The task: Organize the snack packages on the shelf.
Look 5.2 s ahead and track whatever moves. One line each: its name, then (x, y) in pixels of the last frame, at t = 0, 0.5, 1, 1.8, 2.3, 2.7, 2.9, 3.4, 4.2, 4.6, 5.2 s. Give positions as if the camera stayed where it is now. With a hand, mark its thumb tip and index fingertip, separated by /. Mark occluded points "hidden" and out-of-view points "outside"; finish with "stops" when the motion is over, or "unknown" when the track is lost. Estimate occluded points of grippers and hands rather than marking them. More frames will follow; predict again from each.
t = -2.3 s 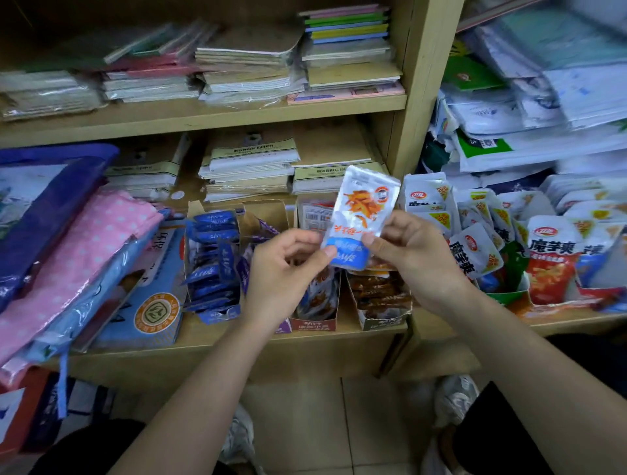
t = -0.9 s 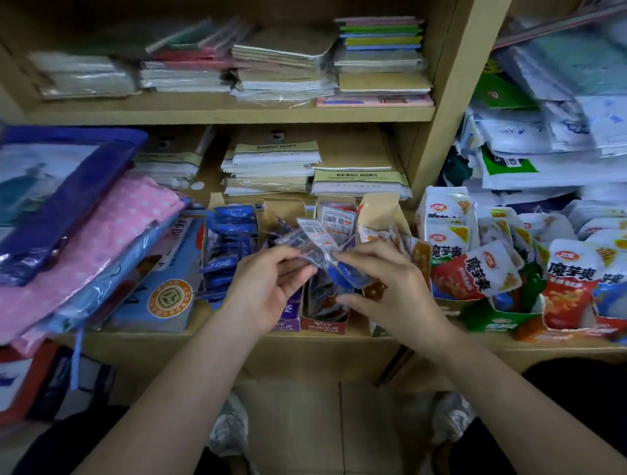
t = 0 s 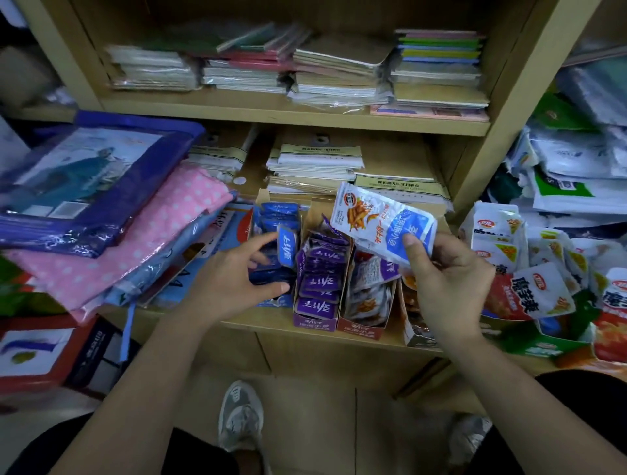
blue and white snack packet: (384, 225) (279, 219) (268, 231) (306, 210) (302, 207) (303, 170) (290, 178) (273, 206) (279, 207) stops
purple snack packet: hidden hidden hidden hidden hidden (326, 234) (326, 234) (326, 234) (334, 241) (335, 221) (326, 221)
purple snack packet: hidden hidden hidden hidden hidden hidden hidden hidden (299, 266) (304, 239) (327, 247)
left hand: (289, 287)/(277, 231) (284, 277)/(281, 262) (260, 247)/(244, 214) (243, 222)/(236, 235) (242, 227)/(237, 228) (275, 233)/(267, 213) (276, 251)/(272, 234) (274, 253)/(267, 237) (295, 260)/(289, 263) (301, 221)/(303, 226) (312, 311)/(328, 256)
right hand: (411, 235)/(411, 229) (298, 206)/(304, 215) (281, 226)/(282, 223) (316, 202)/(322, 218) (313, 200)/(316, 215) (316, 160)/(312, 169) (305, 166)/(305, 172) (278, 196)/(282, 191) (348, 248)/(347, 246) (354, 218)/(352, 218) (332, 310)/(328, 283)

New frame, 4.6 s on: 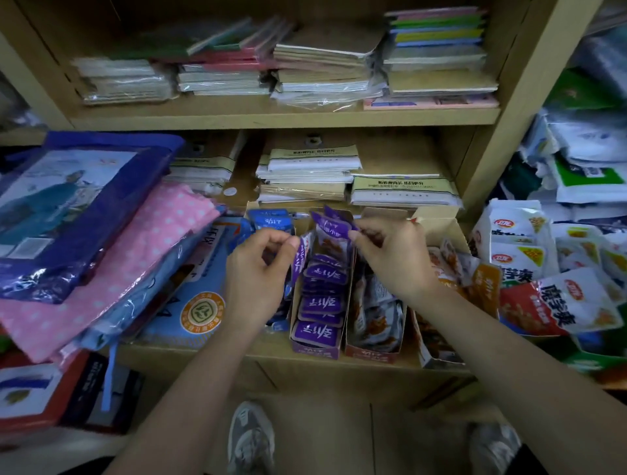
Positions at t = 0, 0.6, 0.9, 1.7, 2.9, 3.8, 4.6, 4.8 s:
purple snack packet: (299, 260) (326, 266) (326, 264) hidden hidden hidden hidden hidden
blue and white snack packet: hidden hidden (367, 299) (367, 299) (367, 299) (314, 240) (251, 248) (267, 254)
purple and white snack packet: (392, 279) (392, 279) (392, 279) (392, 279) (392, 279) (385, 282) (390, 228) (396, 224)
left hand: (294, 239)/(296, 245) (313, 340)/(327, 277) (314, 348)/(330, 268) (319, 303)/(321, 258) (323, 325)/(326, 255) (297, 245)/(295, 244) (231, 250)/(229, 258) (242, 257)/(230, 279)
right hand: (354, 230)/(351, 230) (336, 339)/(329, 307) (345, 386)/(335, 361) (370, 409)/(344, 371) (382, 353)/(374, 324) (401, 277)/(416, 256) (416, 230)/(425, 233) (426, 223)/(428, 237)

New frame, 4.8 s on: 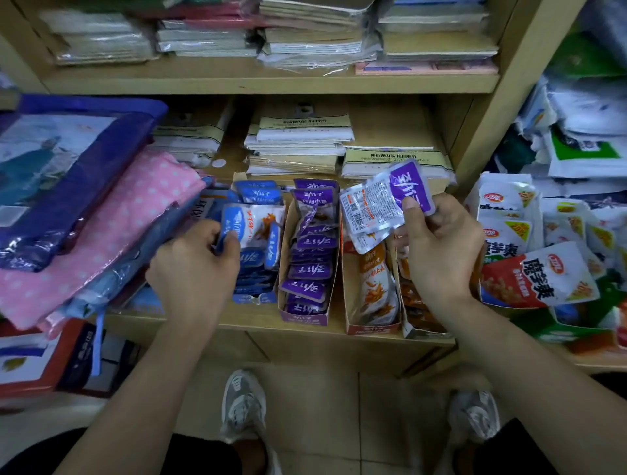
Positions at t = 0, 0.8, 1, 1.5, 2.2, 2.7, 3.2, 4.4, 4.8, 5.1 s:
blue and white snack packet: (252, 225) (234, 236) (222, 241) (238, 232) (247, 258) stops
purple and white snack packet: (386, 198) (372, 236) (378, 233) (389, 233) (392, 230) (328, 234) (291, 199) (335, 235) stops
orange and white snack packet: (368, 238) (360, 267) (361, 265) (367, 263) (374, 277) (380, 248) (434, 179) (428, 248) (420, 260) (420, 260)
orange and white snack packet: (376, 282) (376, 282) (376, 282) (376, 282) (376, 282) (376, 282) (376, 282) (369, 266) (378, 275) (409, 274)
left hand: (226, 228)/(214, 250) (218, 241)/(207, 261) (213, 250)/(202, 268) (226, 232)/(216, 250) (347, 261)/(325, 204) (314, 221)/(332, 229) (279, 205)/(271, 204) (378, 295)/(381, 291) (374, 250)/(386, 246) (374, 227)/(390, 222)
right hand: (413, 194)/(416, 209) (378, 231)/(381, 242) (389, 228)/(390, 239) (407, 225)/(406, 234) (416, 213)/(413, 236) (413, 221)/(414, 234) (475, 181)/(475, 179) (419, 305)/(410, 268) (409, 282)/(403, 244) (428, 283)/(431, 260)

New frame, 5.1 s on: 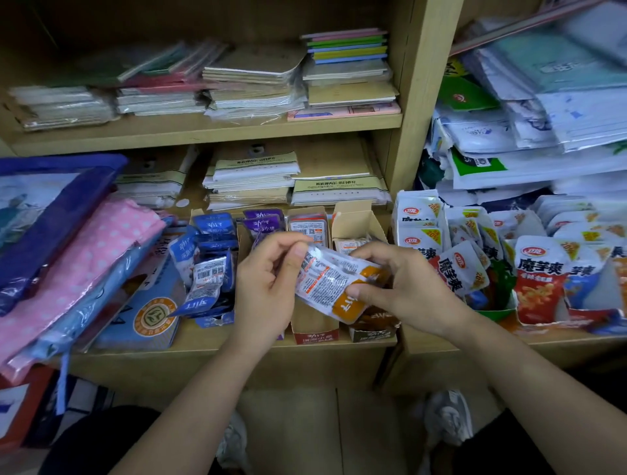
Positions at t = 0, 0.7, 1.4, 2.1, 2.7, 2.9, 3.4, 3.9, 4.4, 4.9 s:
orange and white snack packet: (335, 282) (355, 245) (355, 234) (355, 234) (355, 234) (357, 220) (358, 219) (356, 222) (357, 229) (357, 229)
left hand: (297, 245)/(308, 239) (320, 343)/(320, 335) (297, 323)/(292, 308) (317, 328)/(316, 318) (361, 280)/(366, 242) (355, 242)/(362, 227) (360, 237)/(366, 210) (362, 240)/(360, 205) (328, 261)/(340, 225) (355, 324)/(359, 292)
right hand: (348, 287)/(346, 267) (358, 300)/(356, 254) (363, 313)/(365, 270) (388, 290)/(384, 279) (390, 325)/(380, 318) (391, 324)/(383, 323) (390, 327)/(383, 317) (400, 336)/(382, 320) (389, 308)/(377, 305) (403, 312)/(397, 296)

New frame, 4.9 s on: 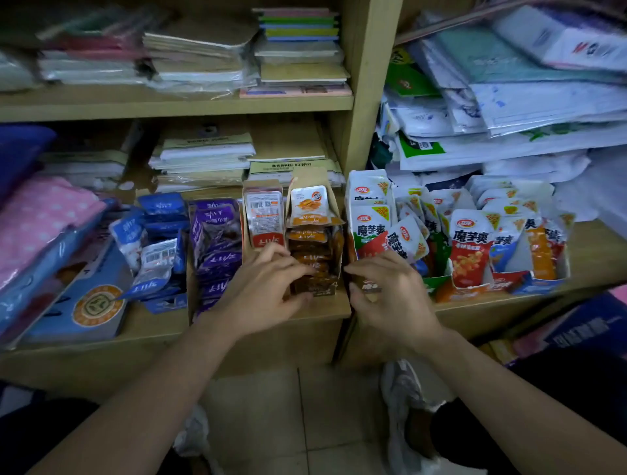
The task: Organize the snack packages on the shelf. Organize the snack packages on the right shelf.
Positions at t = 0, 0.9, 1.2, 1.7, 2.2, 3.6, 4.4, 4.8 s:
red konjac snack packet: (395, 245) (429, 245) (589, 210) outside outside (522, 210) hidden hidden
blue konjac snack packet: (505, 242) (505, 242) (505, 242) (505, 242) (505, 242) (505, 242) (505, 242) (523, 259)
left hand: (311, 295)/(315, 266) (388, 228)/(397, 196) (418, 235)/(434, 200) (504, 254)/(494, 228) (531, 251)/(523, 203) (524, 254)/(511, 234) (480, 214)/(482, 211) (489, 226)/(491, 215)
right hand: (355, 282)/(350, 267) (442, 249)/(440, 247) (615, 211)/(604, 214) outside outside (547, 208)/(540, 207) (533, 263)/(533, 236) (554, 248)/(552, 249)

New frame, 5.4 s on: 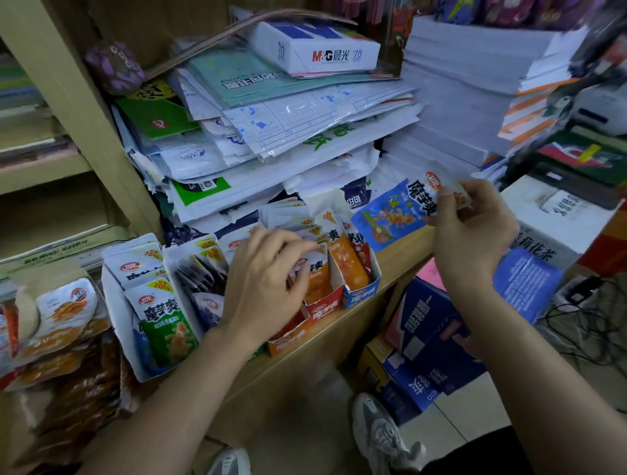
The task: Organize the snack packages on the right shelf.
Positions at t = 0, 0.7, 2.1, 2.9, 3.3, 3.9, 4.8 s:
blue konjac snack packet: (404, 207) (378, 225) (416, 200) (380, 247) (368, 239) stops
red konjac snack packet: (357, 240) hidden (356, 256) (309, 215) (253, 289) (260, 292) (369, 198)
left hand: (305, 261)/(307, 243) (282, 241)/(279, 236) (337, 265)/(336, 255) (270, 189)/(272, 183) (217, 260)/(220, 246) (258, 255)/(251, 228) (316, 279)/(299, 229)
right hand: (449, 183)/(447, 192) (397, 202)/(397, 204) (417, 187)/(411, 187) (375, 236)/(370, 222) (337, 260)/(337, 240) (278, 264)/(287, 268) (387, 192)/(392, 194)

